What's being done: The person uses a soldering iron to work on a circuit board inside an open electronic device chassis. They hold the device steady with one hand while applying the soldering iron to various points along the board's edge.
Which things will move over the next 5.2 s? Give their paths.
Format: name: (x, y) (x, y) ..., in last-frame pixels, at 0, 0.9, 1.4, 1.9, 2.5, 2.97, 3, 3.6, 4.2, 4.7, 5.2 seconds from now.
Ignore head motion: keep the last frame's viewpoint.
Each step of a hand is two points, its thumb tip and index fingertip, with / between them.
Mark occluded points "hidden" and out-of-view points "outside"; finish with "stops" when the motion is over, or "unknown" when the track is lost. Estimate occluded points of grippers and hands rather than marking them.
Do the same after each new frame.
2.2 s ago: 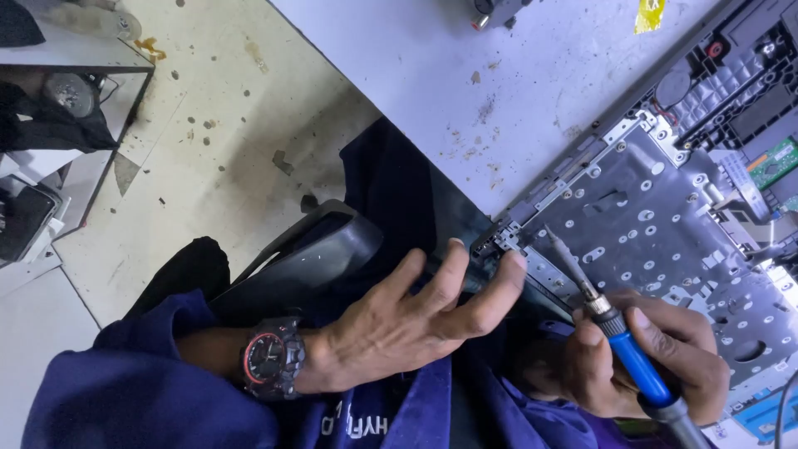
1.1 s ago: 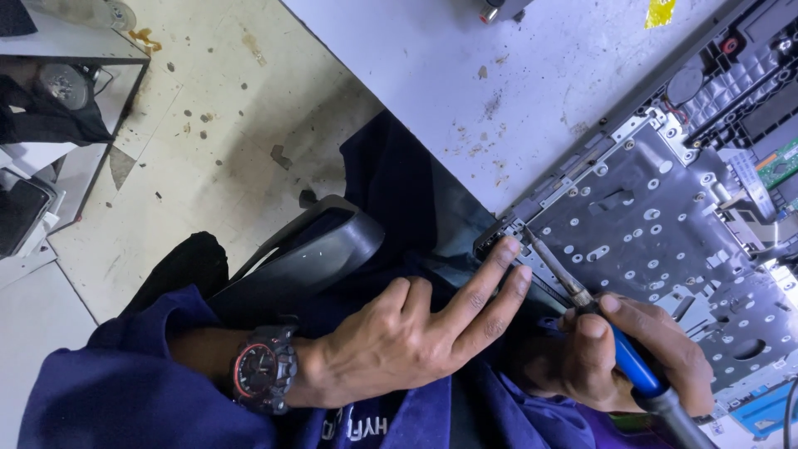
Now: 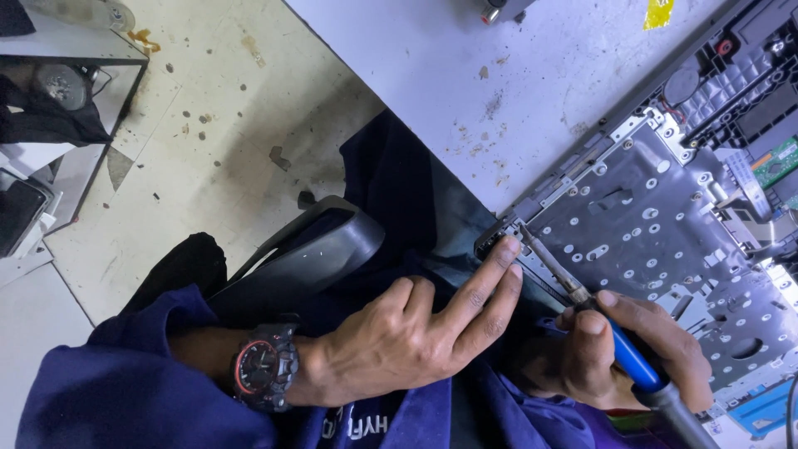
right hand: (596, 312)/(609, 297) (598, 309)/(615, 298) (605, 311)/(623, 302) (599, 314)/(615, 301) (603, 312)/(615, 299) (605, 313)/(620, 300) stops

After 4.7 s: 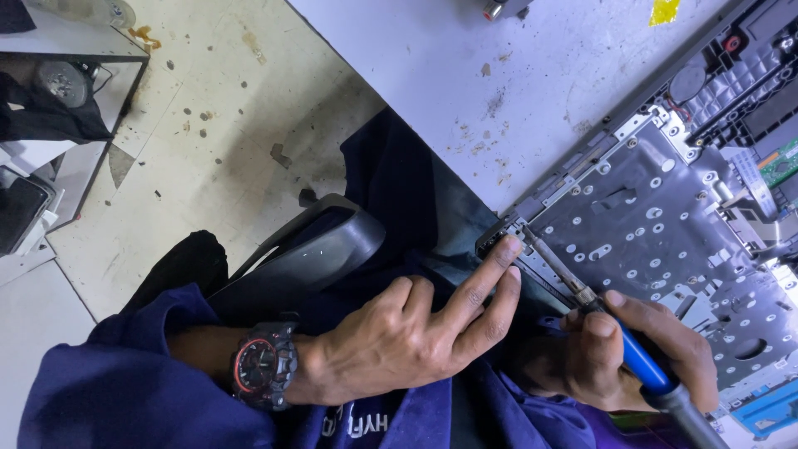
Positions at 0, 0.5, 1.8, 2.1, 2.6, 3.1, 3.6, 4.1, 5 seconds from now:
blue-handled soldering iron: (627, 347) (626, 345) (645, 347) (627, 347) stops
right hand: (608, 317)/(625, 305) (606, 314)/(623, 302) (626, 335)/(657, 323) (592, 318)/(638, 316) (584, 314)/(629, 320) stops

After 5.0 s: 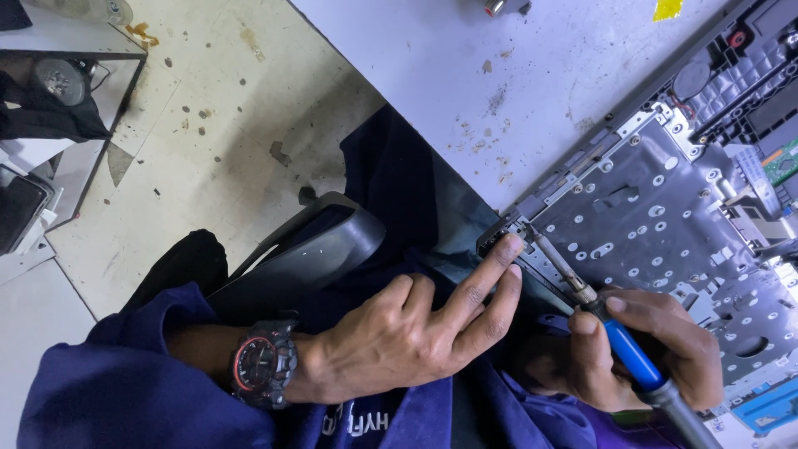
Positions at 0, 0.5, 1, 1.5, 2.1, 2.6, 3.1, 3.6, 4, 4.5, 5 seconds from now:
blue-handled soldering iron: (622, 342) (623, 344) (620, 342) (619, 341) (617, 341) (621, 344) (622, 344) (622, 344) (628, 349) (633, 349) (637, 348)
left hand: (489, 299)/(509, 269) (487, 298)/(505, 268) (489, 300)/(505, 268) (485, 298)/(504, 268) (481, 297)/(505, 269) (483, 298)/(505, 268) (485, 299)/(504, 269) (483, 299)/(504, 269) (482, 299)/(504, 269) (479, 297)/(504, 268) (464, 296)/(502, 271)
right hand: (584, 314)/(627, 312) (586, 314)/(631, 316) (581, 312)/(625, 314) (580, 313)/(627, 313) (577, 313)/(622, 313) (581, 316)/(628, 316) (583, 316)/(628, 316) (582, 314)/(625, 312) (595, 314)/(634, 319) (610, 317)/(643, 324) (608, 320)/(634, 313)

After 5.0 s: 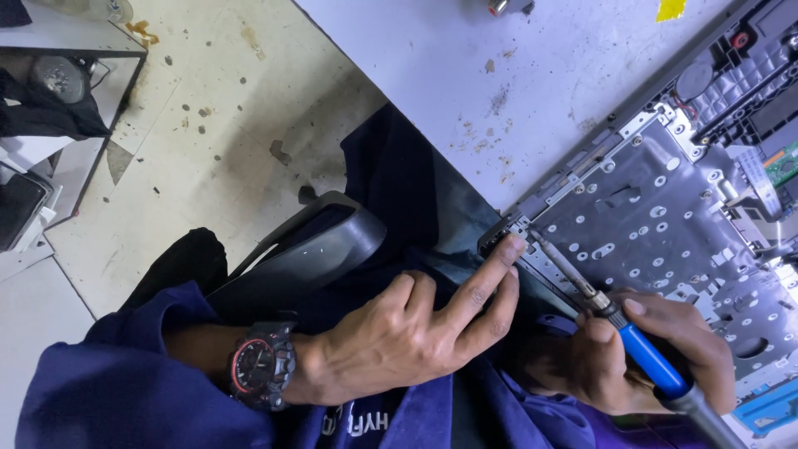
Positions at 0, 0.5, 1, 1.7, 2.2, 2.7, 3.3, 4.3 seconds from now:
blue-handled soldering iron: (641, 348) (653, 345) (629, 354) (611, 352) (604, 353) (602, 352) (700, 372) (727, 393)
left hand: (468, 295)/(506, 270) (475, 299)/(502, 271) (475, 294)/(503, 270) (478, 297)/(502, 272) (475, 296)/(502, 272) (478, 296)/(502, 274) (481, 295)/(500, 275) (493, 302)/(538, 264)
right hand: (612, 320)/(638, 313) (616, 316)/(667, 316) (591, 323)/(628, 315) (571, 316)/(605, 311) (562, 320)/(592, 313) (557, 318)/(589, 312) (698, 345)/(713, 370) (723, 410)/(751, 388)

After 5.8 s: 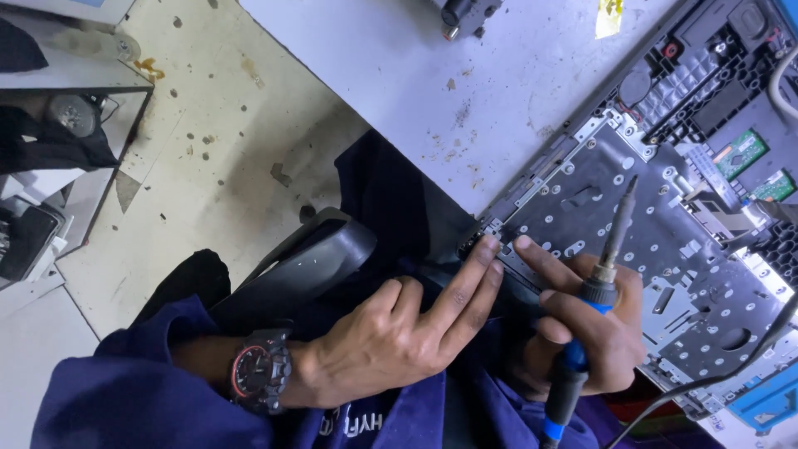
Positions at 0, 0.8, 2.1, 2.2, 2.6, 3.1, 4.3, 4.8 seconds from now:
blue-handled soldering iron: (589, 318) (591, 323) (685, 388) (705, 397) (669, 406) (623, 374) (617, 386) (635, 413)
left hand: (466, 299)/(495, 261) (467, 300)/(496, 261) (474, 303)/(506, 283) (479, 300)/(508, 283) (501, 299)/(517, 287) (487, 283)/(517, 265) (487, 303)/(481, 295) (464, 328)/(447, 329)
right hand: (552, 332)/(546, 306) (558, 341)/(554, 310) (689, 415)/(699, 366) (697, 396)/(727, 374) (639, 402)/(677, 376) (589, 353)/(611, 339) (581, 362)/(605, 353) (593, 384)/(630, 377)

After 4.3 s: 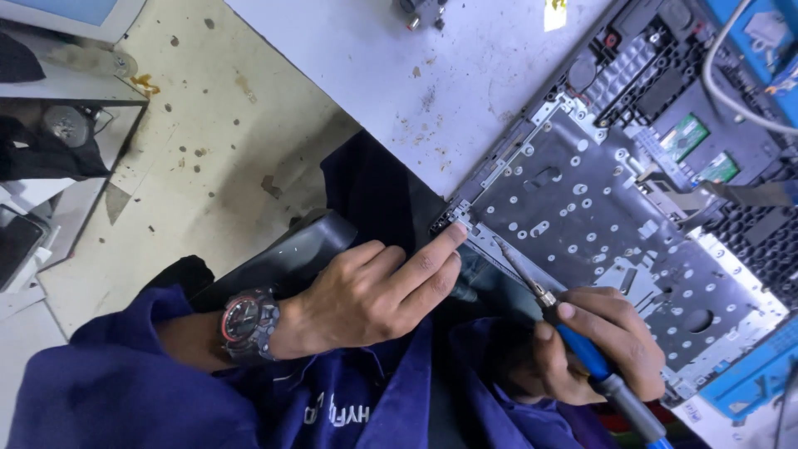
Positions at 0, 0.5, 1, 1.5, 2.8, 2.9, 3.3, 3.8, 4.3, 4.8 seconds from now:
blue-handled soldering iron: (577, 342) (591, 362) (571, 347) (562, 334) stops
left hand: (449, 262)/(445, 258) (427, 286)/(413, 291) (430, 269)/(415, 278) (432, 265)/(414, 272) stops
right hand: (544, 322)/(566, 312) (552, 336)/(587, 329) (531, 323)/(562, 315) (530, 314)/(558, 304) (524, 313)/(554, 306) (531, 314)/(559, 309) stops

